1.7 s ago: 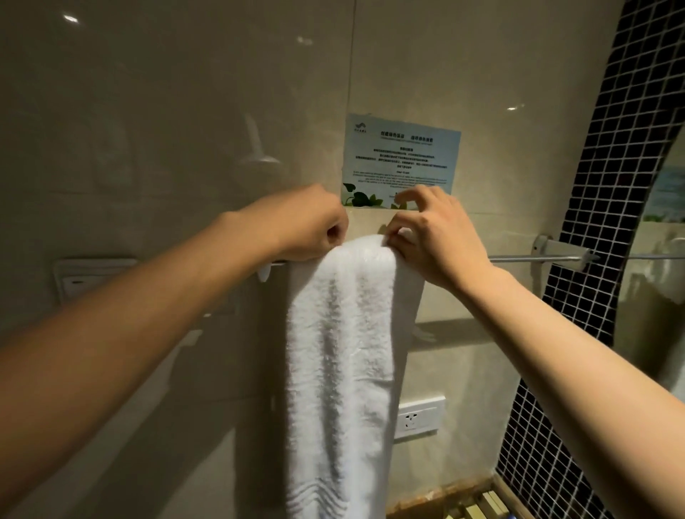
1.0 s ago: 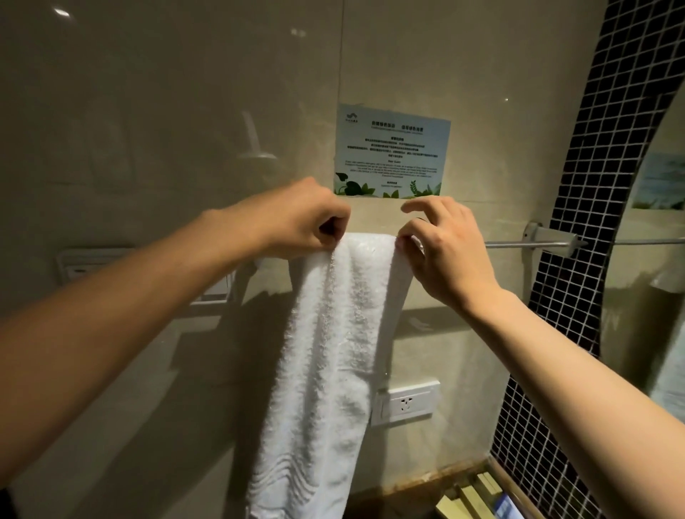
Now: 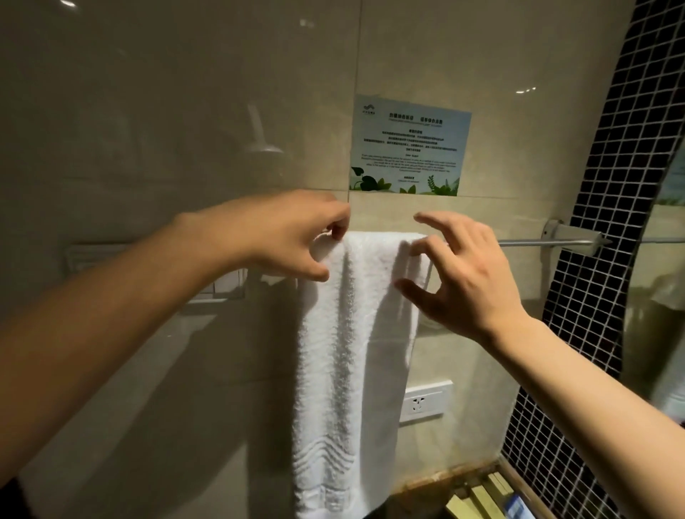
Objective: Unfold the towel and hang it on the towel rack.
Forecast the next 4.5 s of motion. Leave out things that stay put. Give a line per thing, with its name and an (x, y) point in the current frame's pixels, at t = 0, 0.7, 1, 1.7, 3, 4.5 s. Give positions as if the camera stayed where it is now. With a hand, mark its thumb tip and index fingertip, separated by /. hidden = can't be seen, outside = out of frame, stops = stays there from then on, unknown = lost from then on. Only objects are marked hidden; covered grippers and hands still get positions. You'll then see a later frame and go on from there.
white towel with embossed logo: (353, 375) (350, 387) (354, 387) (381, 363) (361, 358) (357, 344)
left hand: (331, 277)/(339, 241) (324, 258)/(327, 250) (327, 256)/(328, 246) (315, 225)/(324, 225) (300, 245)/(324, 234) (326, 247)/(332, 234)
right hand: (403, 280)/(421, 249) (398, 340)/(403, 348) (391, 352)/(394, 344) (411, 296)/(414, 297) (421, 272)/(422, 277) (433, 282)/(444, 270)

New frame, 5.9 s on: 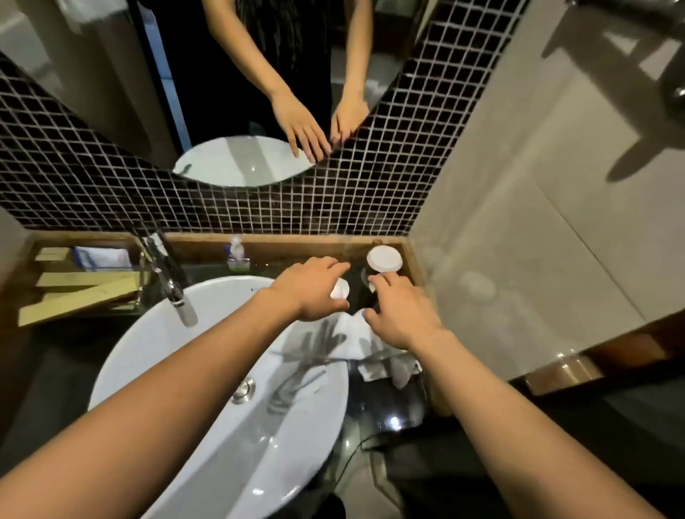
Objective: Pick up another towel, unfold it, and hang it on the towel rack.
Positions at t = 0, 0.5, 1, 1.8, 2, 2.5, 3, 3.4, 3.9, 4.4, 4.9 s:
white hand towel: (337, 345) (345, 351) (331, 343) (232, 296) (205, 296) outside outside outside outside outside outside
left hand: (349, 300)/(349, 259) (335, 364)/(343, 327) (325, 322)/(334, 317) (253, 239)/(253, 194) (186, 221)/(189, 187) outside outside unknown
right hand: (365, 309)/(370, 275) (356, 361)/(359, 337) (350, 341)/(357, 332) (245, 217)/(238, 199) (190, 203)/(182, 189) (102, 210)/(79, 203) outside outside unknown

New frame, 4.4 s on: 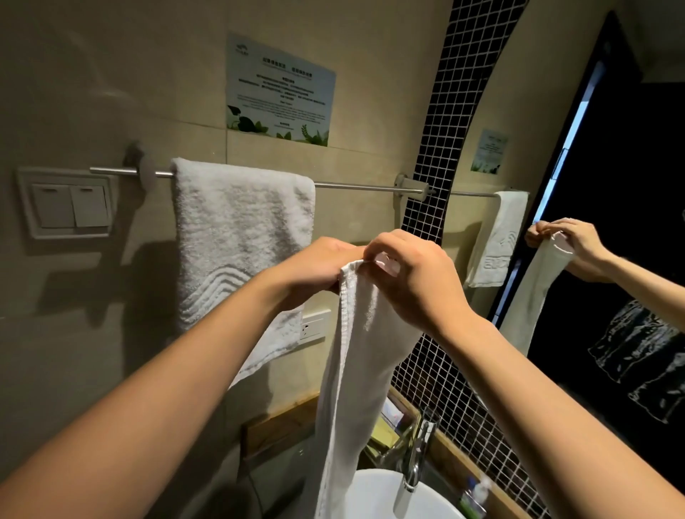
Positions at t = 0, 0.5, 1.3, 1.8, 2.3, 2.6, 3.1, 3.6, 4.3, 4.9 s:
white hand towel: (359, 380) (356, 374) (357, 302) (343, 240) (350, 263) (345, 264) (350, 270) (377, 269) (355, 257) (357, 267)
left hand: (380, 252)/(373, 282) (366, 264)/(373, 267) (342, 154)/(348, 152) (331, 128)/(337, 125) (346, 188)/(344, 182) (349, 178)/(345, 177) (348, 174)/(345, 173) (344, 171)/(347, 171) (329, 165)/(336, 162) (321, 192)/(341, 184)
right hand: (364, 263)/(369, 261) (373, 267)/(378, 256) (385, 169)/(384, 164) (358, 140)/(358, 138) (347, 165)/(354, 156) (386, 176)/(389, 173) (382, 226)/(383, 222) (388, 185)/(400, 181) (391, 174)/(401, 171) (378, 173)/(385, 171)

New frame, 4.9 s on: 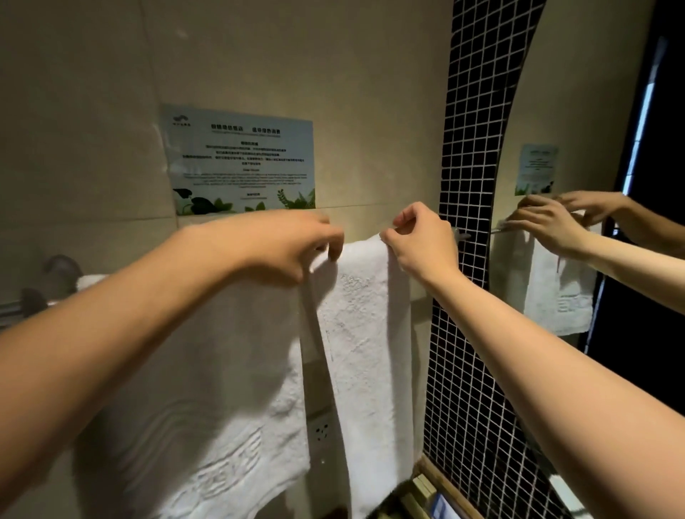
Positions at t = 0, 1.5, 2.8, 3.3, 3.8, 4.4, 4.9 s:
white towel with embossed logo: (209, 391) (209, 391) (209, 391) (209, 391) (209, 391) (166, 431) (197, 419)
white hand towel: (369, 364) (364, 354) (354, 348) (364, 346) (348, 342) outside outside
left hand: (305, 272)/(331, 256) (303, 281)/(341, 265) (318, 264)/(341, 256) (320, 240)/(322, 242) (312, 251)/(331, 243) (148, 292)/(161, 276) (167, 279)/(168, 276)
right hand: (385, 229)/(395, 226) (399, 264)/(418, 262) (402, 303)/(419, 290) (419, 272)/(439, 258) (416, 272)/(429, 264) (267, 320)/(278, 305) (297, 313)/(306, 325)

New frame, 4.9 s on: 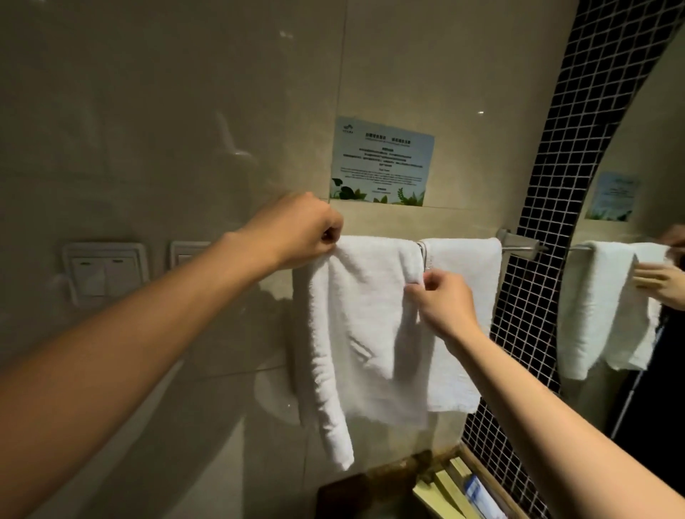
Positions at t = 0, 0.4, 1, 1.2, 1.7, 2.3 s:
white towel with embossed logo: (362, 337) (350, 337) (343, 346) (345, 343) (350, 338) (359, 337)
left hand: (336, 243)/(334, 241) (326, 248)/(331, 240) (361, 262)/(372, 224) (328, 256)/(356, 217) (352, 263)/(354, 223) (353, 252)/(357, 234)
right hand: (410, 285)/(415, 296) (427, 277)/(429, 272) (359, 280)/(369, 237) (380, 275)/(386, 233) (418, 273)/(436, 230) (427, 276)/(431, 241)

